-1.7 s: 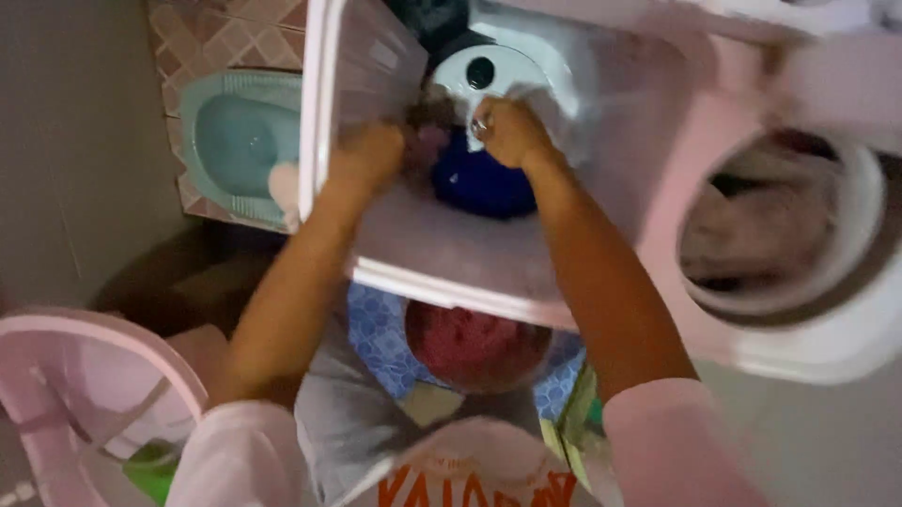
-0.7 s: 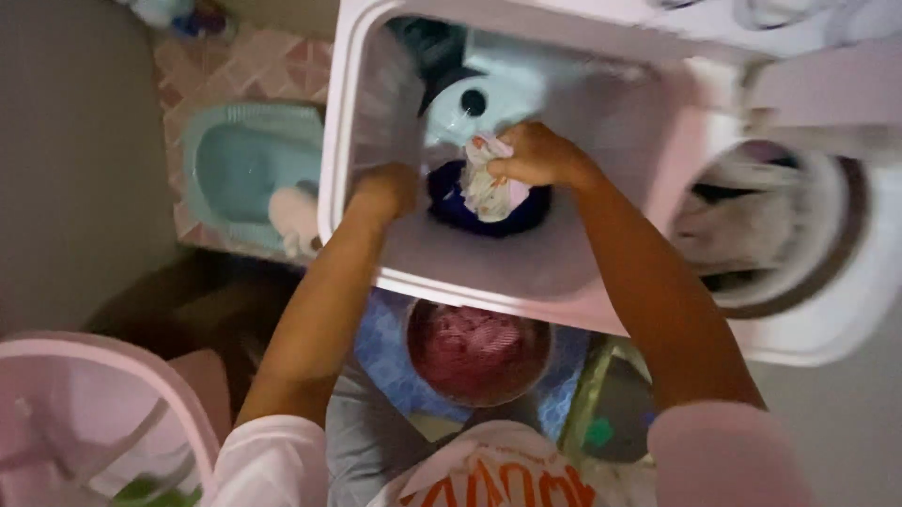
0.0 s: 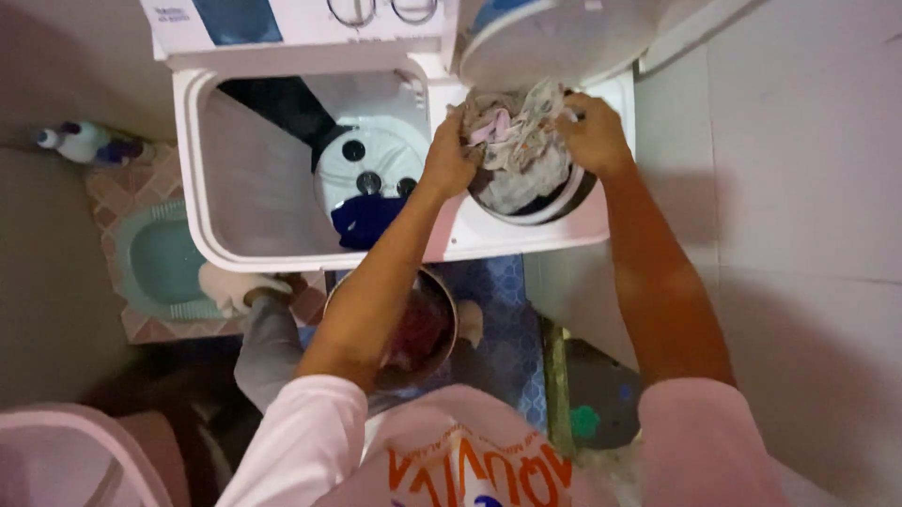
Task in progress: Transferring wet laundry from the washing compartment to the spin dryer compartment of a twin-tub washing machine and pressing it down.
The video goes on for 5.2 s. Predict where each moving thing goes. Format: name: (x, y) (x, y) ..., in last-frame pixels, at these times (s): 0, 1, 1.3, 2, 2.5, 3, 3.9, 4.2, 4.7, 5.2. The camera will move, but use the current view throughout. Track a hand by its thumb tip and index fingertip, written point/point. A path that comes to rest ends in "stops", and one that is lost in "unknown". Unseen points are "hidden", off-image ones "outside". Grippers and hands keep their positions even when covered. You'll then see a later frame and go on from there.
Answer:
black garment: hidden hidden hidden hidden hidden (336, 179) (613, 124) (521, 188) (512, 183) (528, 181)
royal blue garment: (366, 221) (366, 221) (366, 221) (366, 221) (360, 212) (333, 150) (320, 172) (335, 209) (354, 201) (412, 154)
left hand: (479, 148)/(468, 104) (493, 201)/(493, 166) (506, 173)/(506, 147) (312, 225)/(313, 233) (299, 210)/(304, 219) (312, 150)/(307, 139) (296, 168)/(294, 155) (302, 207)/(301, 194) (335, 194)/(342, 185) (399, 143)/(407, 123)
right hand: (555, 116)/(556, 111) (503, 159)/(497, 125) (518, 153)/(526, 122) (395, 193)/(399, 199) (349, 188)/(363, 190) (341, 134)/(315, 131) (736, 92)/(763, 55) (571, 163)/(570, 133) (542, 166)/(547, 154) (523, 210)/(504, 220)

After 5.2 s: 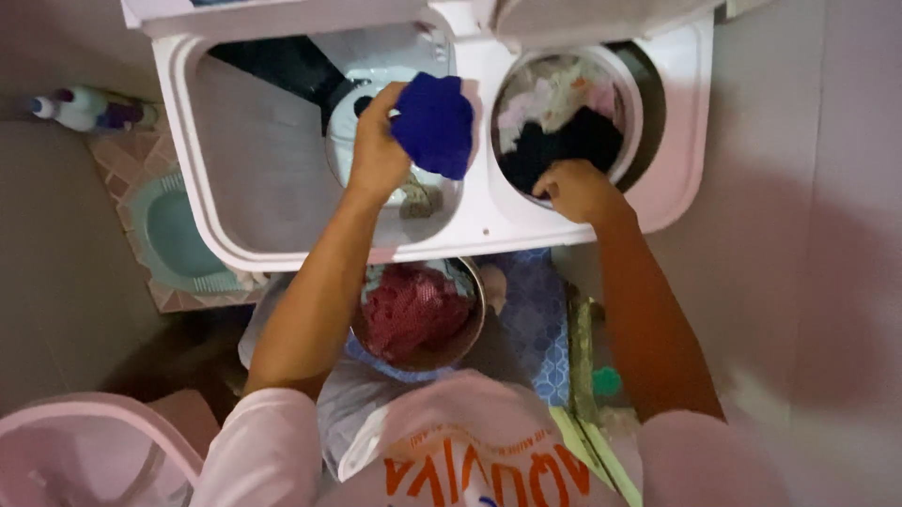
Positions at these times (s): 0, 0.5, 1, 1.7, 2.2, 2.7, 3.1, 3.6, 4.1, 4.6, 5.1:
royal blue garment: (433, 124) (347, 134) (348, 175) (339, 144) (363, 94) (356, 102) (366, 87) (372, 103) (500, 74) (612, 49) (559, 112)
small cream patterned cloth: (417, 197) (417, 197) (403, 182) (389, 181) (577, 220) (577, 220) (577, 220) (577, 220) (577, 220) hidden hidden
left hand: (418, 119)/(427, 94) (304, 141)/(317, 118) (286, 160)/(309, 160) (301, 163)/(307, 141) (330, 88)/outside (300, 145)/(270, 108) (246, 132)/(222, 141) (255, 84)/(258, 71) (430, 171)/(377, 59) (588, 105)/(571, 24) (504, 113)/(488, 117)
right hand: (557, 183)/(534, 193) (417, 157)/(417, 173) (396, 190)/(415, 204) (445, 149)/(445, 136) (449, 154)/(457, 73) (441, 44)/outside (472, 60)/(488, 35) (429, 88)/outside unknown

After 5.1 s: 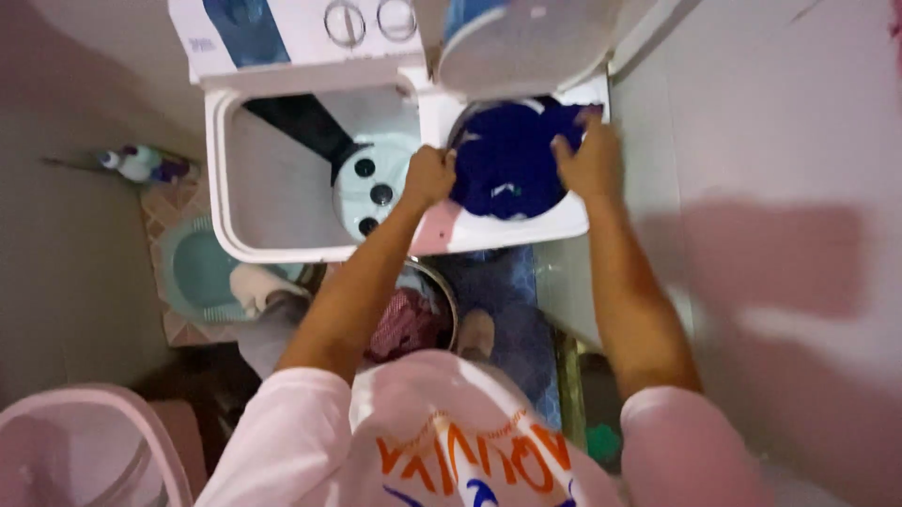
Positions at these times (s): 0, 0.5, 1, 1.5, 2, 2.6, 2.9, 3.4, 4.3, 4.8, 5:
royal blue garment: (513, 158) (511, 154) (509, 155) (515, 152) (508, 167) (498, 166) (500, 159) (502, 171) (518, 159) (505, 155) (497, 166)
left hand: (459, 150)/(449, 156) (479, 118)/(481, 122) (475, 170)/(471, 153) (470, 165)/(482, 144) (472, 182)/(472, 147) (482, 207)/(492, 139) (479, 216)/(497, 164) (479, 171)/(460, 138) (486, 167)/(489, 142) (479, 211)/(481, 141) (470, 210)/(480, 152)
right hand: (553, 138)/(579, 115) (551, 110)/(551, 98) (546, 152)/(558, 136) (565, 157)/(557, 142) (528, 200)/(527, 132) (516, 208)/(511, 144) (507, 161)/(512, 150) (525, 163)/(538, 150) (554, 157)/(552, 138) (519, 196)/(514, 142) (512, 197)/(511, 149)

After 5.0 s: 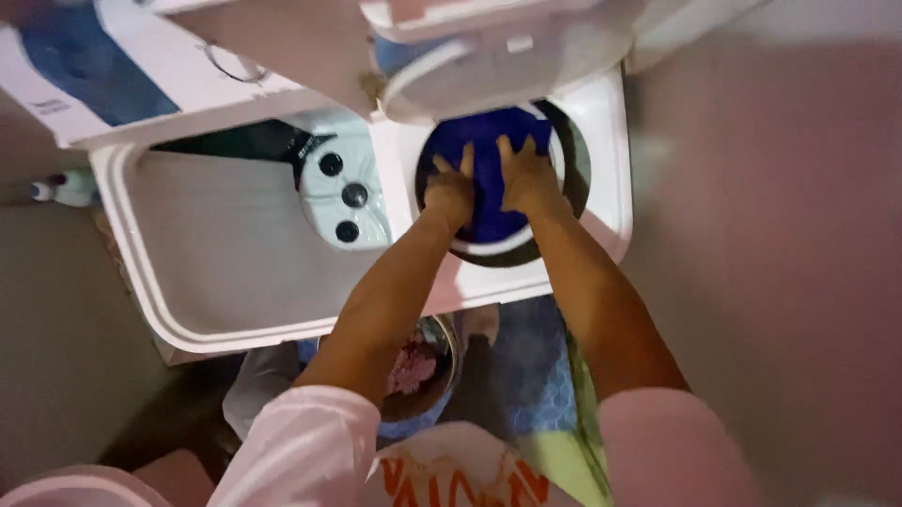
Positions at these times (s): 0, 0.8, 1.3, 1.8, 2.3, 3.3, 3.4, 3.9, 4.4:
royal blue garment: (488, 169) (496, 170) (500, 163) (501, 169) (505, 167) (502, 172) (504, 173) (503, 168) (509, 168)
left hand: (461, 221)/(465, 148) (475, 225)/(485, 141) (463, 170)/(503, 132) (507, 240)/(492, 137) (475, 184)/(518, 138) (464, 208)/(489, 145) (464, 209)/(488, 144) (465, 204)/(490, 143) (512, 242)/(495, 148)
right hand: (509, 211)/(503, 149) (550, 211)/(523, 156) (527, 178)/(529, 166) (541, 177)/(532, 153) (518, 216)/(542, 168) (529, 168)/(549, 143) (529, 169)/(547, 148) (569, 146)/(561, 137) (528, 218)/(522, 141)

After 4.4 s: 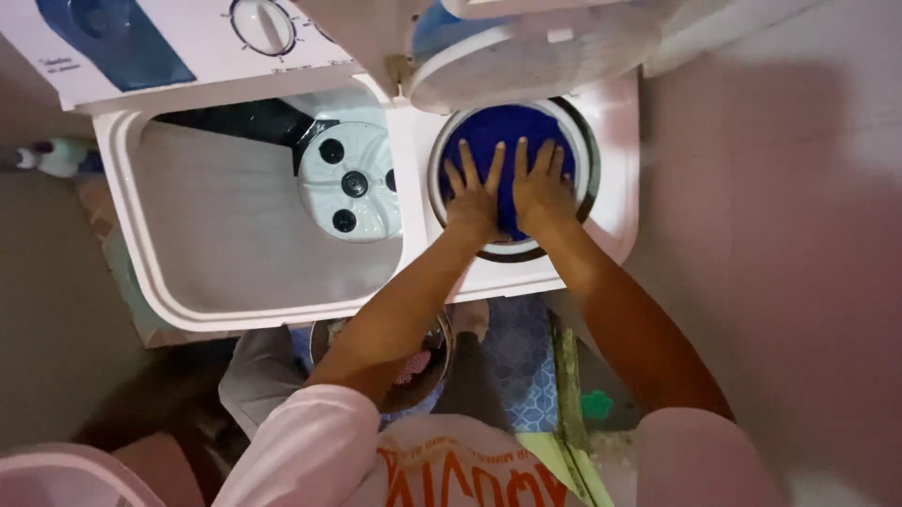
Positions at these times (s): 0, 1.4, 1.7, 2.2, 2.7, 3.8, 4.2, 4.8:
royal blue garment: (507, 166) (495, 177) (490, 162) (496, 169) (492, 150) hidden hidden hidden
round white perforated inner lid: (528, 68) (528, 68) (528, 68) (528, 68) (528, 68) (513, 246) (513, 294) hidden
white outer lid with blue window: (500, 17) (500, 17) (500, 17) (500, 17) (500, 17) (500, 17) (509, 119) (514, 186)
left hand: (506, 239)/(495, 145) (469, 196)/(507, 145) (460, 182)/(510, 148) (469, 209)/(487, 139) (464, 195)/(489, 151) (448, 283)/(449, 264) (388, 264)/(388, 238) (418, 285)/(418, 259)
right hand: (523, 217)/(522, 141) (513, 231)/(509, 155) (490, 233)/(508, 164) (503, 225)/(496, 151) (483, 215)/(503, 157) (552, 254)/(557, 219) unknown

